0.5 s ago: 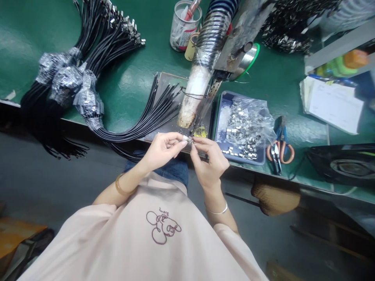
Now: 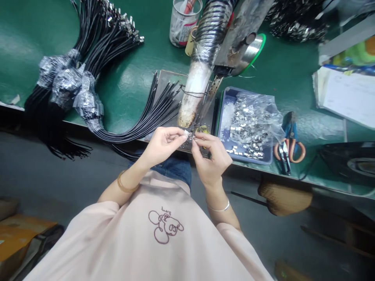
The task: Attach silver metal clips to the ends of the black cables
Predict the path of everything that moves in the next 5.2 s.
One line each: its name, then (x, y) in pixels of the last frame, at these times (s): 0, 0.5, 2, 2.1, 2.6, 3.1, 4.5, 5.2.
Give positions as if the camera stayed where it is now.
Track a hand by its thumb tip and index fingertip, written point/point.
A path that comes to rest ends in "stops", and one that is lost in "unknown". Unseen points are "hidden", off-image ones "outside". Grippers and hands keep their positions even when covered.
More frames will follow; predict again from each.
black cable: (175, 138) (174, 139) (152, 167) (180, 176) (171, 147) (177, 151) (175, 145) (177, 139)
silver metal clip: hidden hidden hidden hidden (231, 139) (197, 143) (191, 141) (192, 138)
left hand: (197, 137)/(189, 143) (196, 138)/(186, 144) (187, 176)/(183, 183) (190, 182)/(184, 188) (189, 150)/(180, 154) (188, 151)/(183, 152) (192, 145)/(189, 147) (191, 140)/(187, 143)
right hand: (194, 141)/(192, 144) (192, 144)/(191, 150) (231, 137)/(232, 142) (227, 138)/(227, 142) (231, 140)/(234, 144) (201, 147)/(198, 150) (196, 148)/(195, 151) (195, 145)/(194, 149)

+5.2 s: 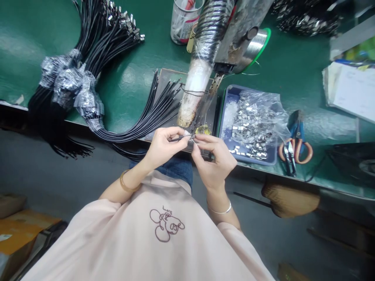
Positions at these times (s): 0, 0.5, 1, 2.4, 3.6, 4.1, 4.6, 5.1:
black cable: (177, 139) (178, 140) (178, 144) (173, 149) (176, 149) (175, 152) (173, 150) (173, 146)
silver metal clip: (192, 137) (193, 138) (193, 142) (189, 150) (193, 147) (192, 151) (190, 149) (191, 146)
left hand: (191, 139)/(187, 143) (189, 140)/(187, 142) (188, 146)/(185, 149) (190, 157)/(187, 156) (192, 150)/(189, 152) (197, 154)/(185, 160) (196, 155)/(186, 156) (192, 149)/(185, 152)
right hand: (195, 145)/(194, 149) (195, 145)/(195, 150) (196, 149)/(196, 154) (220, 148)/(224, 153) (195, 149)/(192, 150) (194, 152)/(192, 156) (190, 150)/(188, 151) (198, 153)/(196, 154)

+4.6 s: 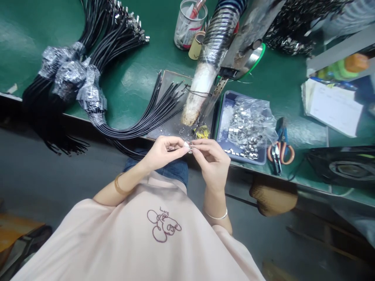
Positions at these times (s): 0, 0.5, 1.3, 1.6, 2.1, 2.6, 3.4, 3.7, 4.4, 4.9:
black cable: (175, 148) (175, 144) (178, 139) (178, 137) (178, 137) (178, 138) (177, 139) stops
silver metal clip: (191, 147) (193, 144) (194, 139) (194, 137) (193, 137) (194, 138) (192, 139) (192, 137) stops
left hand: (198, 152)/(187, 154) (194, 147)/(186, 150) (196, 139)/(191, 144) (197, 137)/(191, 140) (196, 137)/(191, 140) (193, 139)/(190, 143) (197, 141)/(187, 146) (195, 139)/(189, 145) (189, 138)/(187, 143) (190, 137)/(186, 141)
right hand: (192, 148)/(190, 149) (199, 151)/(198, 152) (195, 144)/(194, 147) (196, 141)/(194, 144) (196, 141)/(195, 144) (196, 142)/(195, 145) (196, 143)/(197, 147) (196, 142)/(194, 145) stops

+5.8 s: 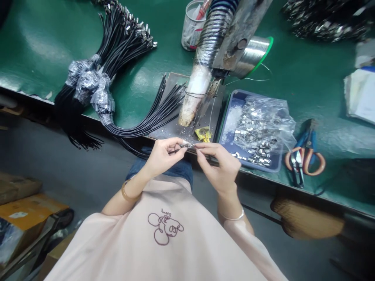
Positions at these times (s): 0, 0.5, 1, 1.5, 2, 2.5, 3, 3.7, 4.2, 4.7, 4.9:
black cable: (176, 149) (171, 171) (164, 167) (172, 149) (175, 151) (175, 152) (176, 154) (177, 152) stops
silver metal clip: hidden hidden (230, 140) (208, 147) (191, 148) (191, 150) (191, 149) (192, 151) (190, 150) (192, 152) (195, 150)
left hand: (187, 150)/(188, 148) (178, 181)/(182, 177) (177, 179)/(172, 178) (188, 149)/(180, 154) (185, 150)/(181, 155) (185, 152)/(181, 159) (186, 152)/(182, 159) (185, 152)/(182, 158) (184, 152)/(181, 158) (186, 153)/(185, 157) (188, 152)/(186, 154)
right hand: (200, 151)/(198, 155) (235, 139)/(235, 140) (229, 141)/(232, 145) (210, 148)/(211, 148) (194, 149)/(194, 147) (195, 151)/(191, 150) (194, 152)/(190, 151) (194, 152)/(192, 148) (192, 152)/(190, 148) (193, 146)/(194, 157) (200, 145)/(200, 154)

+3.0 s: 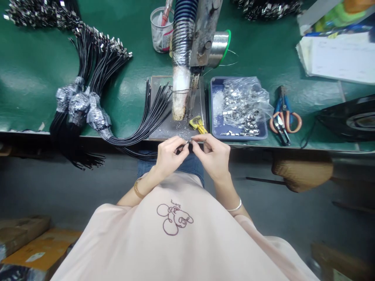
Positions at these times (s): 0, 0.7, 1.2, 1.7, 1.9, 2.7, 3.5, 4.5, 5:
black cable: (179, 148) (179, 147) (179, 147) (177, 146) (178, 145) (174, 134) (174, 133) (177, 138) (180, 161)
silver metal clip: (190, 140) (192, 141) (190, 141) (192, 142) (194, 140) (188, 131) (187, 130) (190, 134) hidden
left hand: (187, 144)/(186, 151) (186, 144)/(185, 150) (185, 145)/(184, 150) (187, 145)/(187, 149) (189, 143)/(188, 146) (190, 132)/(184, 135) (188, 132)/(183, 135) (190, 137)/(186, 139) (199, 168)/(187, 169)
right hand: (194, 142)/(191, 142) (194, 142)/(191, 139) (192, 142)/(189, 139) (192, 137)/(196, 146) (198, 134)/(200, 142) (193, 135)/(191, 140) (192, 136)/(191, 141) (195, 137)/(195, 142) (244, 127)/(248, 129)

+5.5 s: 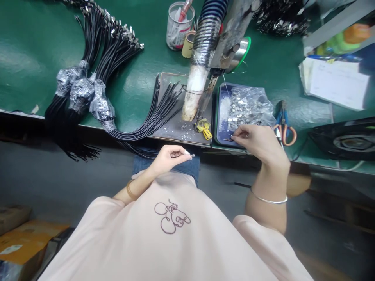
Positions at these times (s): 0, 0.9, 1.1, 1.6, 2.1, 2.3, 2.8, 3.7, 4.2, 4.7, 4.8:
black cable: hidden (171, 121) (171, 131) (181, 142) (179, 142) (181, 143) (179, 142) (180, 135) (180, 132) stops
silver metal clip: (232, 137) (240, 136) (246, 130) (195, 138) (194, 138) (195, 140) (195, 137) (194, 134) (195, 130) stops
left hand: (196, 158)/(189, 160) (165, 125)/(169, 128) (171, 133)/(174, 132) (199, 144)/(191, 143) (194, 142)/(190, 144) (194, 142)/(192, 145) (195, 143)/(191, 138) (199, 134)/(189, 139) (199, 130)/(191, 135) (197, 130)/(191, 134) (196, 131)/(191, 134)
right hand: (231, 140)/(235, 140) (244, 134)/(246, 139) (246, 133)/(246, 135) (198, 140)/(196, 142) (198, 140)/(194, 142) (198, 142)/(195, 144) (201, 139)/(198, 141) (198, 138)/(197, 142) (198, 135)/(195, 138) stops

